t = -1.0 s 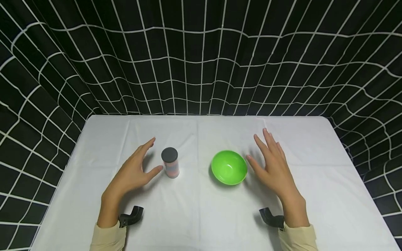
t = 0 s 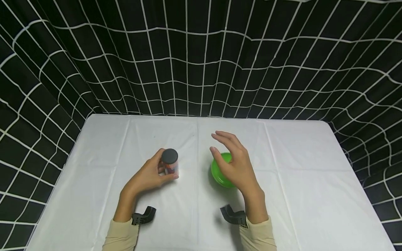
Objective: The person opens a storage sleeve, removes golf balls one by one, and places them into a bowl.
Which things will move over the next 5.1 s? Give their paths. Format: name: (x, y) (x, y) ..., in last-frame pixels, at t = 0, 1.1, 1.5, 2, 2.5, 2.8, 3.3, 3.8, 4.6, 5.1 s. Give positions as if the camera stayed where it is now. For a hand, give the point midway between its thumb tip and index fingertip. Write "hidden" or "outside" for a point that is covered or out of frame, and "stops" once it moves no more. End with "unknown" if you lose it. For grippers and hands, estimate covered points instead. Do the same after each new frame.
black round cap: (170, 155) (189, 160) (192, 163) (191, 168) (193, 168) (190, 167) (193, 166) (195, 165) (185, 180) (183, 180)
blue golf ball: (171, 168) (172, 164) (172, 164) (171, 167) (172, 167) (170, 166) (171, 167) (165, 163) stops
orange golf ball: hidden (163, 166) (162, 167) (161, 169) (162, 169) (161, 169) (161, 170) (155, 167) stops
right hand: (219, 141) (201, 157) (198, 161) (198, 167) (199, 167) (197, 166) (199, 164) (202, 164) (193, 177) (193, 175)

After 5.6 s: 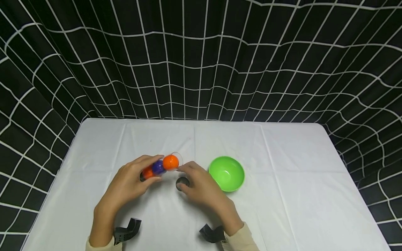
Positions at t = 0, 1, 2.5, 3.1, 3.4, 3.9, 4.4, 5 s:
orange golf ball: (171, 162) (170, 166) (196, 160) (219, 159) (222, 159) (226, 162) (224, 167) (228, 181)
right hand: (188, 172) (191, 160) (205, 157) (225, 156) (227, 156) (230, 158) (227, 164) (229, 160)

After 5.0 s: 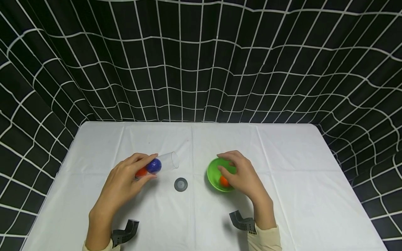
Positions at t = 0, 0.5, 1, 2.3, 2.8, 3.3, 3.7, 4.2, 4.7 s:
blue golf ball: (154, 166) (154, 166) (157, 168) (178, 168) (184, 165) (202, 160) (216, 161) (218, 165) (218, 169)
orange golf ball: (141, 172) (141, 172) (143, 171) (163, 167) (157, 166) (141, 170) stops
right hand: (226, 160) (219, 159) (203, 159) (190, 163) (194, 162) (210, 159) (221, 159) (223, 161) (227, 160)

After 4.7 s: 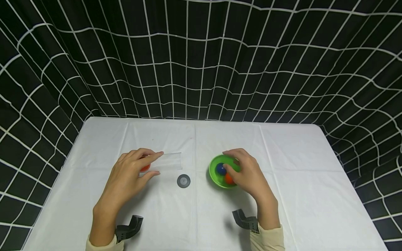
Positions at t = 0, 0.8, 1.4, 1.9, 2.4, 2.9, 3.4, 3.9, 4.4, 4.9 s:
orange golf ball: (145, 167) (148, 166) (151, 165) (170, 163) (189, 162) (204, 156) (219, 159) (220, 168) (220, 170) (221, 177)
right hand: (230, 158) (211, 156) (197, 160) (196, 159) (198, 159) (211, 154) (224, 157) (225, 166) (223, 168) (226, 165)

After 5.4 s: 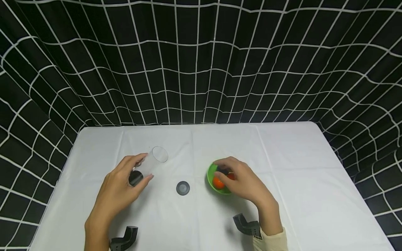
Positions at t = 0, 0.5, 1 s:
right hand: (222, 167) (229, 162) (238, 155)

